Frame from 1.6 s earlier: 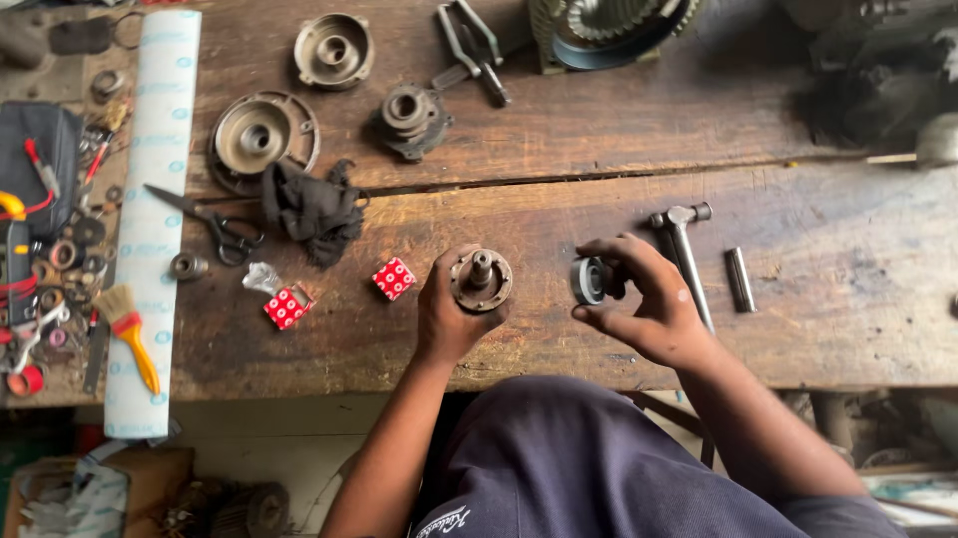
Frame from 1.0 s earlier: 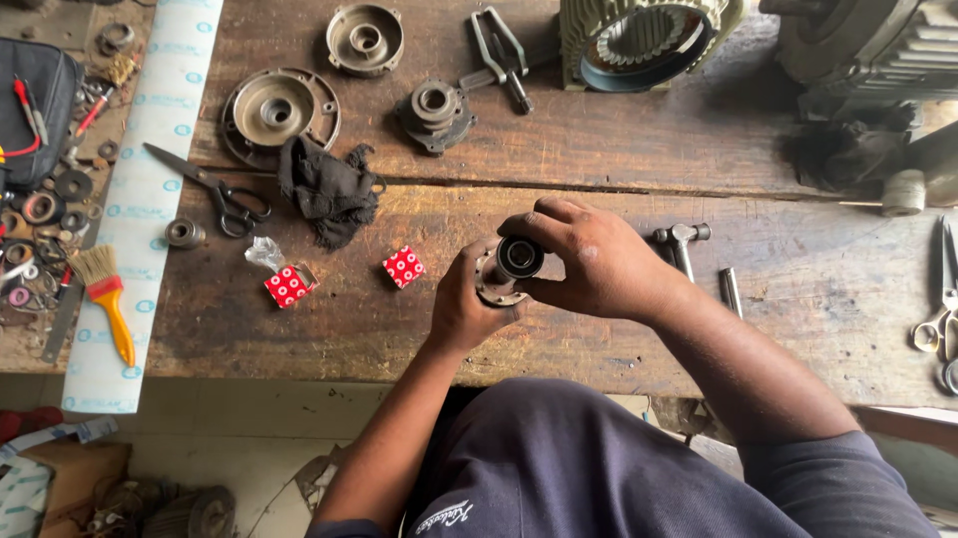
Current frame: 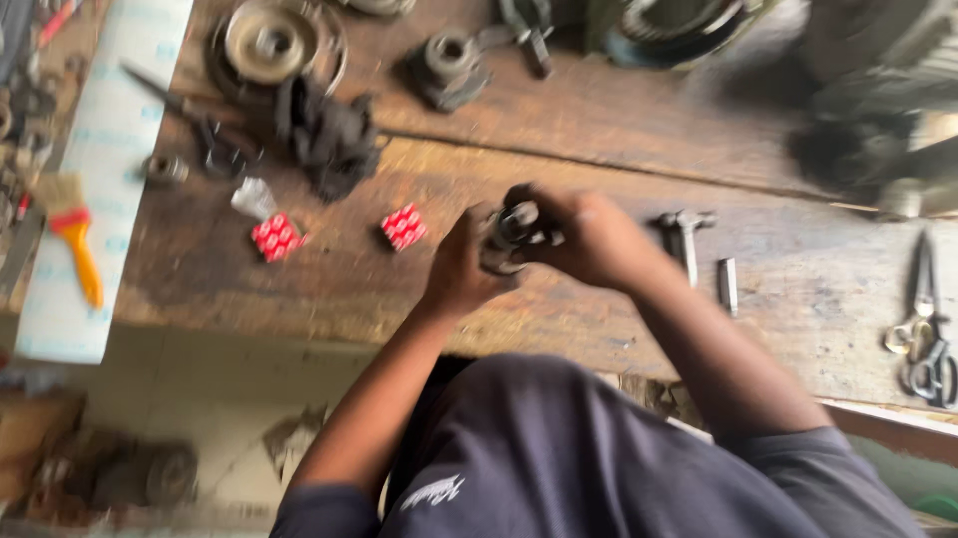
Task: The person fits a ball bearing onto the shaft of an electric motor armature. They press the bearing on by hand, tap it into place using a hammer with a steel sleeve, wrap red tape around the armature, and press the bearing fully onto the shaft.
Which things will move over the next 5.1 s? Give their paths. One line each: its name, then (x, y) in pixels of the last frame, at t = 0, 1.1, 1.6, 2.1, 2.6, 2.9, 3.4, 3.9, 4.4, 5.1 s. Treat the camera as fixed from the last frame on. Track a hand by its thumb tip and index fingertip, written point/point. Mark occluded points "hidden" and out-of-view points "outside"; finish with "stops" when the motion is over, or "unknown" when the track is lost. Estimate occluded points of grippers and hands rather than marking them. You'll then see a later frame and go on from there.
motor armature with steel shaft: (504, 247) (576, 151) (542, 203) (510, 184) (550, 178) (572, 175) (656, 153) (686, 115) (723, 64) (749, 84)
ball bearing: (518, 224) (558, 119) (520, 162) (489, 128) (537, 128) (563, 128) (627, 106) (679, 86) hidden hidden
ball-peen hammer: (686, 244) (686, 244) (686, 244) (686, 244) (686, 244) (686, 244) (686, 244) (686, 244) (686, 244) (752, 208)
steel punch bar: hidden hidden hidden hidden hidden hidden (749, 419) (818, 46) (765, 2) (771, 13)
left hand: (536, 271)/(495, 197) (580, 129)/(578, 89) (534, 186)/(536, 144) (500, 114)/(504, 107) unknown
right hand: (507, 264)/(497, 208) (535, 162)/(578, 98) (507, 215)/(570, 160) (555, 371)/(572, 330) (689, 270)/(691, 265) (688, 240)/(685, 241) (766, 393)/(763, 381) (846, 51)/(883, 7) outside (871, 34)/outside

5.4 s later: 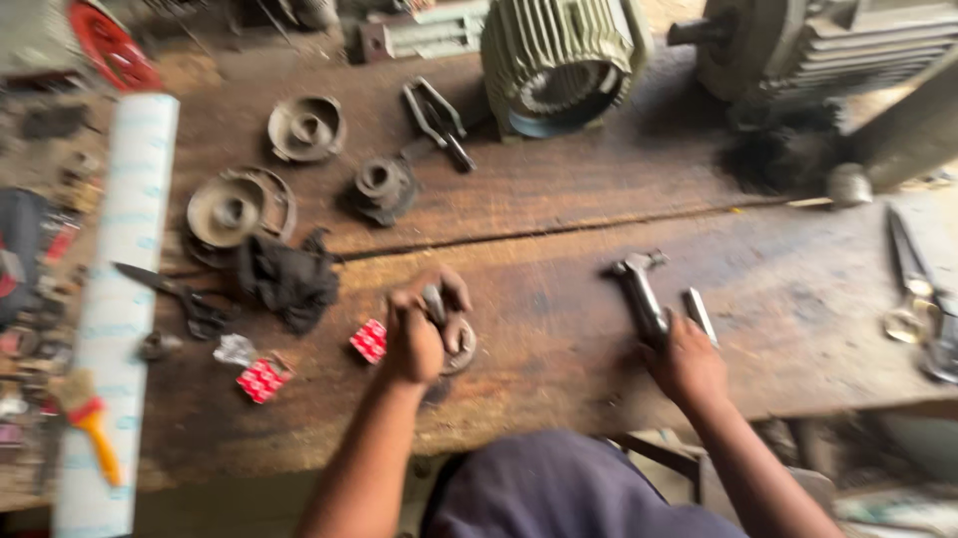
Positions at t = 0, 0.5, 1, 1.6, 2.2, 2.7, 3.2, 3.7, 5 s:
ball bearing: hidden hidden hidden hidden hidden (451, 339) (424, 344) (426, 323) (433, 339)
ball-peen hammer: (645, 302) (620, 200) (578, 150) (440, 253) (412, 250) (484, 273) (457, 297) (463, 291) (465, 308)
steel punch bar: (436, 305) (440, 278) (436, 282) (445, 308) (423, 301) (409, 296) (371, 309) (380, 310) (386, 335)
left hand: (407, 297)/(462, 306) (402, 265)/(463, 280) (402, 272)/(463, 289) (411, 311)/(480, 289) (383, 317)/(445, 286) (379, 296)/(421, 306) (373, 308)/(389, 316) (390, 311)/(402, 305) (406, 326)/(414, 333)
right hand: (629, 332)/(662, 301) (637, 245)/(624, 234) (573, 213)/(582, 179) (447, 320)/(450, 299) (419, 316)/(426, 286) (457, 355)/(453, 286) (449, 353)/(448, 308) (451, 338)/(449, 288) (452, 348)/(453, 318)

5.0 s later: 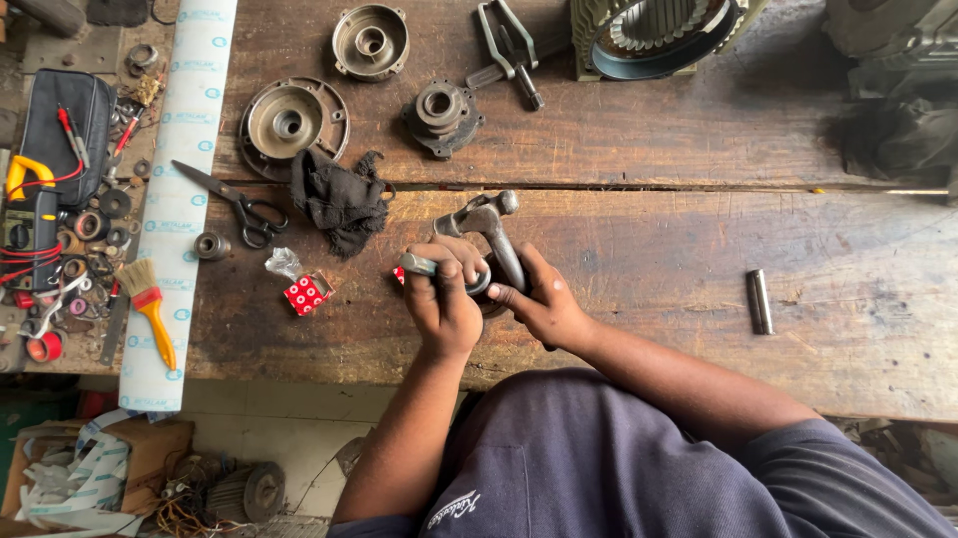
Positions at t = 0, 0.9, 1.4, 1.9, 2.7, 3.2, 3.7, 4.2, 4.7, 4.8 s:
motor armature with steel shaft: (486, 291) (493, 286) (487, 285) (498, 286) (491, 295) (494, 286) (493, 284) (519, 287) stops
ball-peen hammer: (504, 254) (516, 249) (582, 193) (538, 224) (512, 246) (509, 239) (508, 235) (565, 138) (594, 97) (586, 109)
steel punch bar: (430, 267) (430, 268) (478, 260) (466, 261) (442, 263) (454, 235) (449, 238) (448, 221) (458, 225) (462, 224)
left hand: (451, 261)/(457, 270) (445, 265)/(459, 264) (491, 254)/(492, 264) (493, 258)/(500, 249) (469, 260)/(474, 258) (479, 240)/(482, 246) (473, 239)/(474, 249) (468, 220)/(477, 236) (476, 227)/(479, 245) (479, 230)/(482, 248)
right hand: (490, 291)/(495, 261) (509, 275)/(509, 259) (639, 216)/(620, 154) (588, 238)/(580, 176) (500, 285)/(498, 255) (491, 271)/(490, 247) (492, 259)/(490, 233) (577, 184)/(578, 161) (611, 149)/(612, 111) (608, 159)/(608, 109)

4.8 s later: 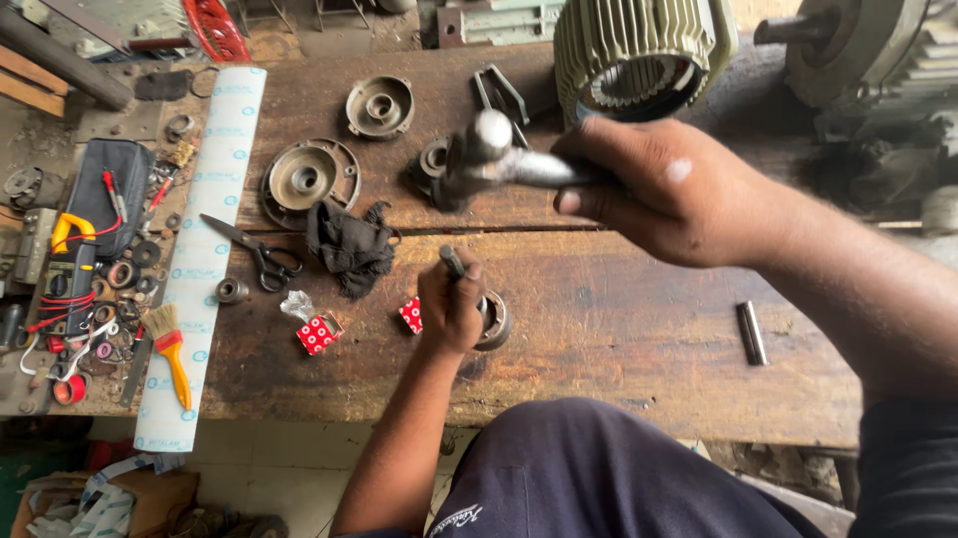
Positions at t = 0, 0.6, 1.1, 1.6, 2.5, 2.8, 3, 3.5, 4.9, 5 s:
ball-peen hammer: (546, 170) (547, 190) (553, 217) (547, 235) (518, 290) (520, 289) (521, 287) (523, 286) (560, 253) (576, 239)
steel punch bar: (457, 269) (470, 271) (486, 280) (473, 284) (448, 292) (436, 285) (434, 281) (446, 296) (504, 310) (507, 311)
left hand: (471, 274)/(476, 290) (490, 269)/(486, 288) (503, 270)/(498, 291) (501, 274)/(495, 290) (468, 289)/(479, 285) (453, 286)/(468, 287) (453, 286)/(469, 288) (464, 298)/(477, 298) (523, 296)/(528, 298) (521, 296)/(528, 295)
right hand: (566, 210)/(565, 170) (575, 228)/(573, 185) (580, 233)/(604, 199) (572, 240)/(571, 181) (504, 315)/(496, 291) (501, 309)/(496, 288) (503, 307)/(500, 285) (507, 305)/(505, 283) (569, 268)/(596, 216) (584, 267)/(604, 216)

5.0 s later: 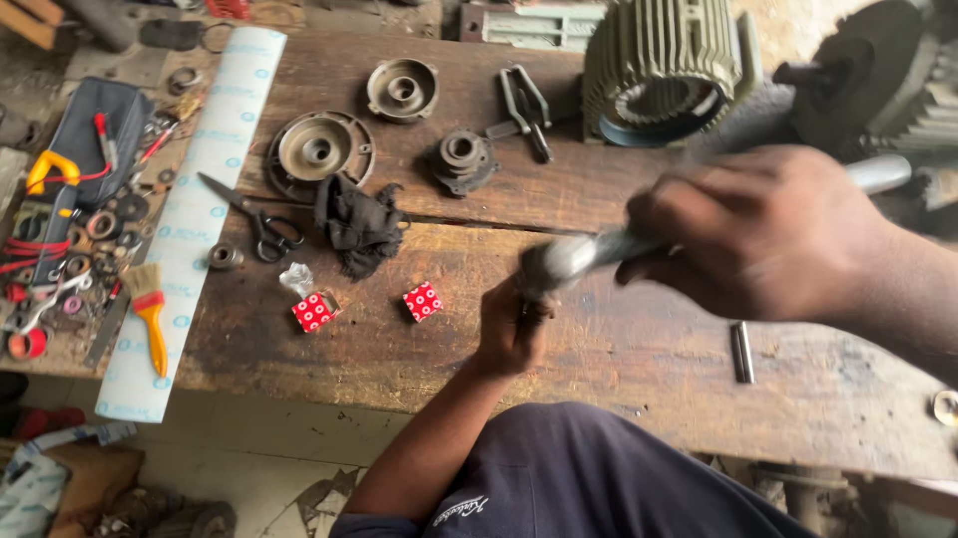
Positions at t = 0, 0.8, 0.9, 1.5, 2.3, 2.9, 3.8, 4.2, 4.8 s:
motor armature with steel shaft: hidden (527, 322) (527, 322) (507, 328) (531, 315) (531, 315) (531, 315) (531, 315) (515, 332)
ball-peen hammer: (626, 244) (687, 165) (628, 219) (530, 287) (595, 195) (608, 211) (587, 231) (587, 234) (544, 294)
steel punch bar: (528, 309) (500, 296) (493, 296) (505, 275) (494, 266) hidden hidden hidden (512, 293)
left hand: (546, 296)/(549, 296) (515, 290)/(517, 301) (515, 293)/(517, 303) (524, 284)/(524, 296) (494, 277)/(509, 296) (513, 272)/(521, 294) (486, 283)/(500, 301) (496, 285)/(505, 300) (516, 299)/(521, 303)
right hand: (633, 272)/(655, 225) (693, 186)/(666, 186) (602, 239)/(598, 227) (514, 298)/(512, 285) (594, 227)/(605, 215) (598, 237)/(623, 189) (594, 255)/(620, 201) (595, 244)/(600, 199) (524, 307)/(518, 288)

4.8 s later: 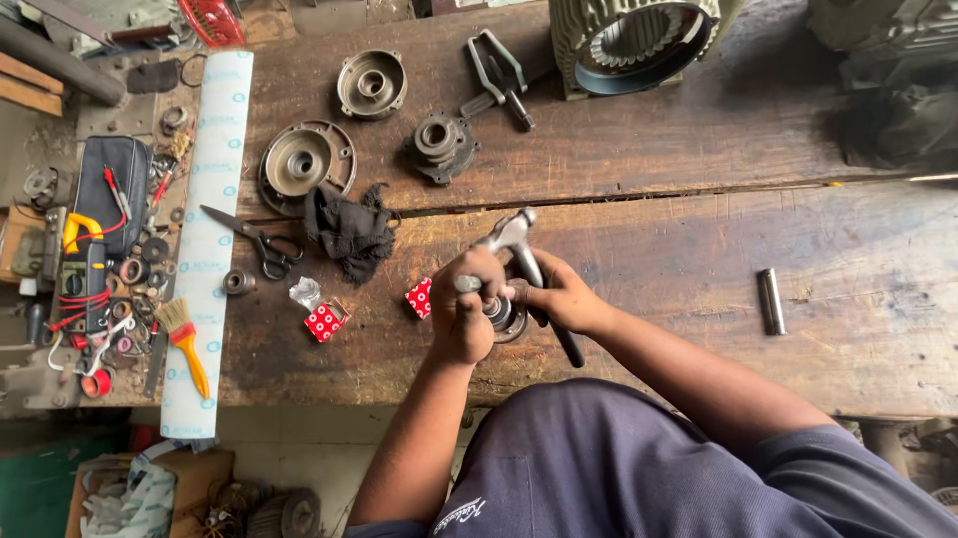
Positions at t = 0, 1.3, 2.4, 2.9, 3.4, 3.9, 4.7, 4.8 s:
ball-peen hammer: (531, 272) (521, 270) (542, 205) (563, 209) (542, 234) (544, 263) (528, 279) (528, 278)
steel punch bar: (470, 287) (452, 301) (484, 303) (476, 299) (467, 294) (458, 290) (463, 273) (460, 269)
left hand: (465, 297)/(488, 294) (460, 312)/(477, 305) (495, 301)/(505, 299) (498, 312)/(507, 296) (495, 308)/(508, 301) (467, 305)/(483, 297) (465, 284)/(489, 279) (464, 277)/(487, 279)
right hand: (511, 290)/(506, 270) (511, 284)/(504, 273) (521, 262)/(536, 208) (524, 272)/(534, 224) (539, 278)/(533, 225) (525, 276)/(513, 262) (507, 292)/(502, 279) (505, 290)/(502, 279)

